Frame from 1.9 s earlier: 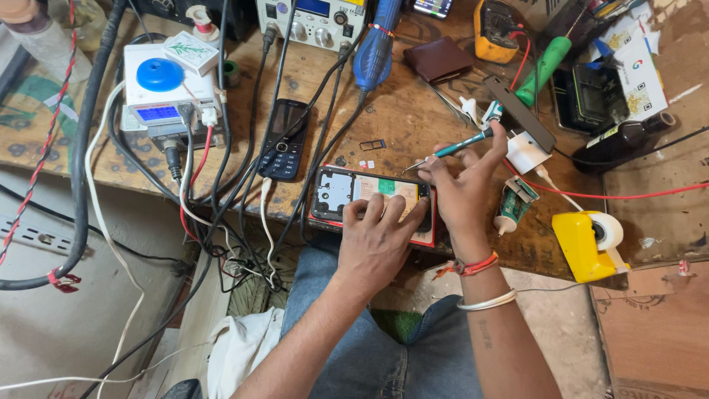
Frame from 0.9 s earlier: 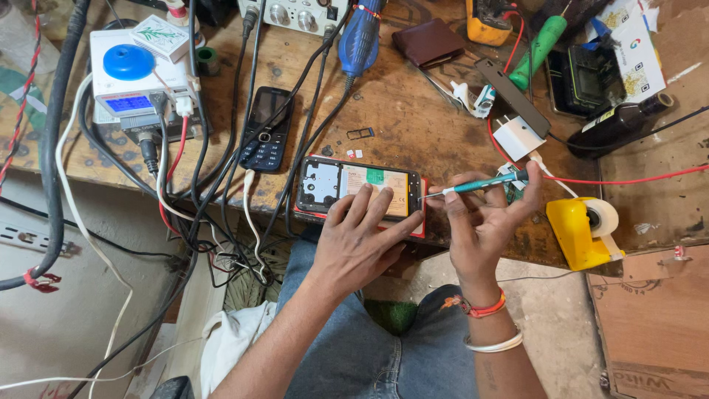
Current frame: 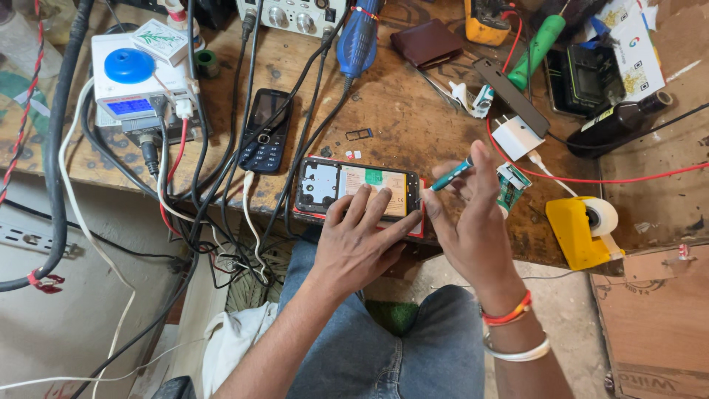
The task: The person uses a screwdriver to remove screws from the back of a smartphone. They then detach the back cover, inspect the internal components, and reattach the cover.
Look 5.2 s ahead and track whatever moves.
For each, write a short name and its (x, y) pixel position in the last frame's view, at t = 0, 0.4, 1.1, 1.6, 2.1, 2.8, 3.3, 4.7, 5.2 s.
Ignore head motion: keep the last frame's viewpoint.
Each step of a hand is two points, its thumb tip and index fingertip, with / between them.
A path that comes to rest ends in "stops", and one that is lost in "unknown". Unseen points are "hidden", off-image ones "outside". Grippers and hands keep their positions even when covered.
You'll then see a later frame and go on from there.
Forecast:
teal precision screwdriver: (449, 177) (443, 177) (453, 140) (437, 133) (473, 191) (467, 203) (450, 206) (445, 199) (443, 199)
left hand: (398, 245)/(420, 209) (400, 237)/(420, 211) (400, 237)/(417, 212) (397, 237)/(415, 211) (399, 249)/(398, 216) (398, 251)/(398, 216) (398, 256)/(414, 220) (383, 242)/(425, 227) (386, 242)/(422, 226)
right hand: (430, 199)/(480, 153) (421, 186)/(465, 138) (435, 152)/(501, 115) (418, 145)/(474, 104) (458, 200)/(521, 165) (455, 208)/(520, 175) (430, 222)/(483, 182) (422, 213)/(476, 164) (424, 214)/(479, 164)

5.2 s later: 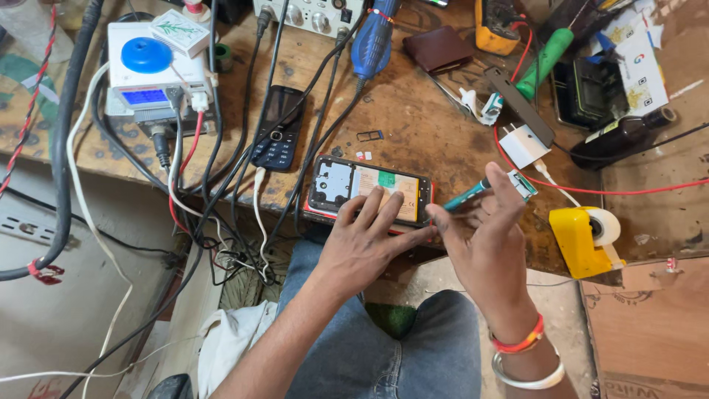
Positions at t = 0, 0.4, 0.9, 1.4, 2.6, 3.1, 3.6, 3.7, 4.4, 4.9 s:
teal precision screwdriver: (462, 198) (464, 195) (446, 144) (440, 139) (352, 135) (351, 135) (314, 145) (314, 144) (312, 144) (321, 143)
left hand: (398, 238)/(435, 225) (396, 235)/(435, 223) (397, 239)/(433, 226) (397, 237)/(430, 224) (392, 248)/(396, 230) (393, 247)/(397, 228) (392, 237)/(407, 206) (391, 240)/(408, 209) (394, 238)/(406, 206) (403, 235)/(408, 202)
right hand: (440, 212)/(502, 165) (448, 214)/(510, 160) (422, 155)/(485, 114) (418, 149)/(483, 104) (333, 154)/(378, 96) (331, 153)/(376, 97) (306, 167)/(323, 104) (306, 165)/(322, 106) (302, 168)/(317, 101) (306, 168)/(330, 101)

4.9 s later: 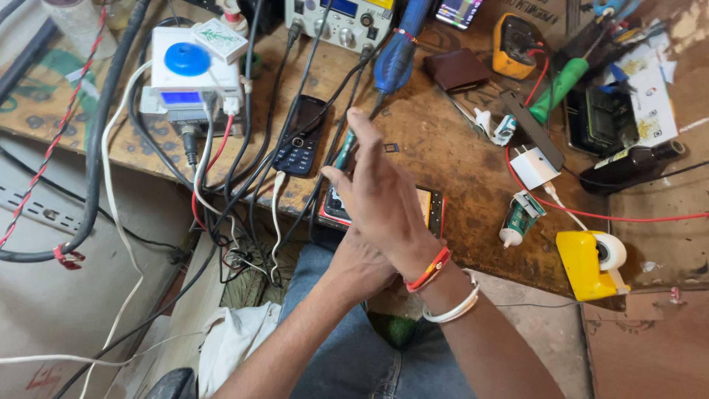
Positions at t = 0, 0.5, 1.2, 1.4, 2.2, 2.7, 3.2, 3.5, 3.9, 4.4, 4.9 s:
teal precision screwdriver: (345, 152) (343, 153) (431, 112) (472, 103) hidden hidden outside outside (473, 127) (462, 126) (457, 126)
left hand: (417, 245)/(422, 213) (420, 249)/(423, 219) (418, 253)/(441, 236) (417, 248)/(452, 233) (418, 246)/(452, 234) (418, 249)/(446, 237) (427, 251)/(450, 237) (417, 247)/(454, 232) (415, 248)/(450, 233) stops
right hand: (328, 175)/(357, 112) (326, 171)/(357, 109) (409, 127)/(467, 77) (457, 111)/(514, 68) (491, 21)/(493, 13) unknown

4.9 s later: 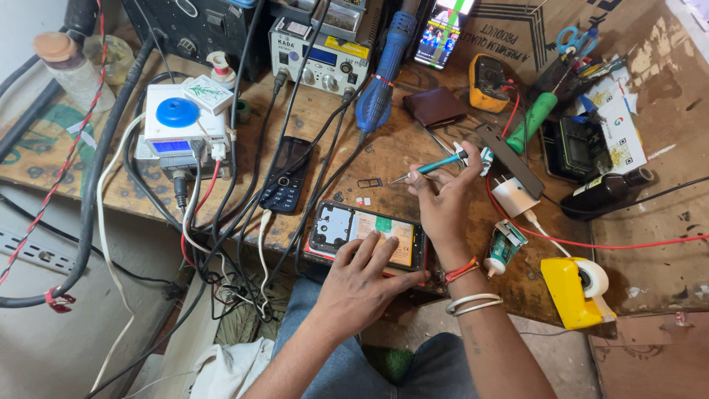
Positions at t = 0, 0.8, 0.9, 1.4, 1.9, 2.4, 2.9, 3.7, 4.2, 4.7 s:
teal precision screwdriver: (429, 167) (469, 185) (476, 200) (477, 229) (475, 228) (472, 232) (450, 221) (449, 225) (449, 218) (439, 218)
right hand: (415, 173)/(459, 143) (451, 186)/(513, 164) (460, 201)/(522, 182) (461, 227)/(523, 208) (456, 227)/(518, 206) (450, 235)/(518, 213) (433, 233)/(473, 200) (441, 225)/(445, 196) (439, 225)/(438, 191) (429, 228)/(427, 183)

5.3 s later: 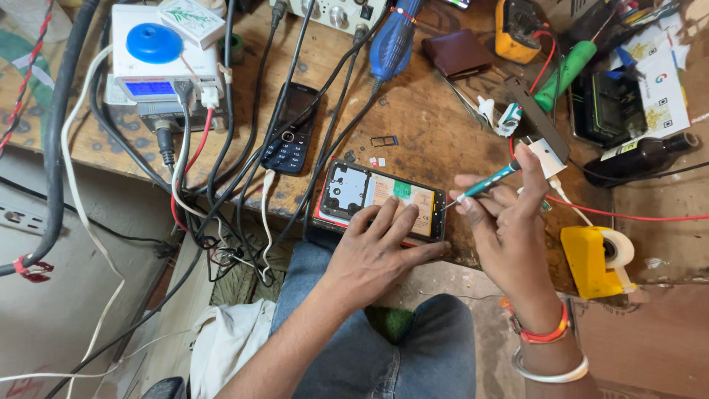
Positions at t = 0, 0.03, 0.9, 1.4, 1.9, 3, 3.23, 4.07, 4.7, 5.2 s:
teal precision screwdriver: (484, 184) (484, 186) (483, 194) (481, 194) (492, 223) (487, 226) (487, 228) (486, 225) (478, 225) (479, 223)
right hand: (463, 199)/(519, 147) (464, 200)/(521, 149) (467, 206)/(521, 161) (462, 206)/(521, 162) (470, 235)/(553, 196) (467, 240)/(538, 199) (465, 240)/(538, 201) (461, 238)/(531, 200) (462, 241)/(518, 199) (464, 237)/(523, 194)

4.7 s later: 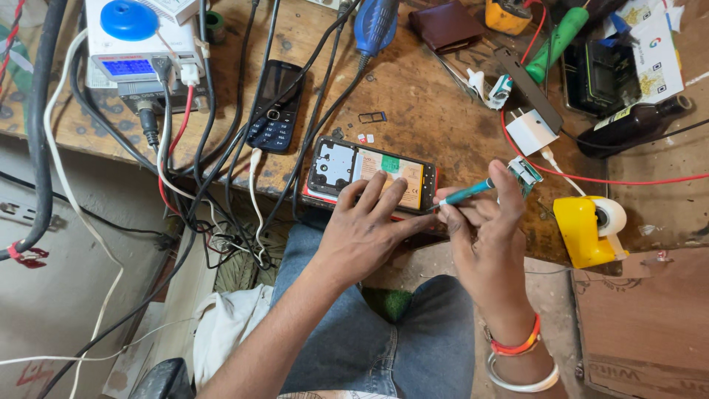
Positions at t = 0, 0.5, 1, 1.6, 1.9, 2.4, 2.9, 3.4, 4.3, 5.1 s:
teal precision screwdriver: (463, 194) (463, 192) (473, 194) (472, 180) (465, 170) (466, 174) (464, 172) (456, 171) (501, 176) (474, 173)
left hand: (402, 230)/(436, 214) (400, 228)/(438, 214) (401, 229)/(436, 214) (402, 229)/(433, 215) (400, 228)/(434, 214) (398, 227)/(434, 212) (402, 230)/(436, 213) (398, 227)/(433, 212) (397, 225)/(435, 205) (410, 226)/(432, 192)
right hand: (448, 212)/(502, 164) (450, 208)/(505, 159) (456, 203)/(534, 161) (452, 189)/(526, 150) (448, 184)/(502, 134) (446, 186)/(504, 137) (448, 185)/(502, 138) (442, 185)/(492, 136) (473, 178)/(559, 152) (452, 183)/(523, 148)

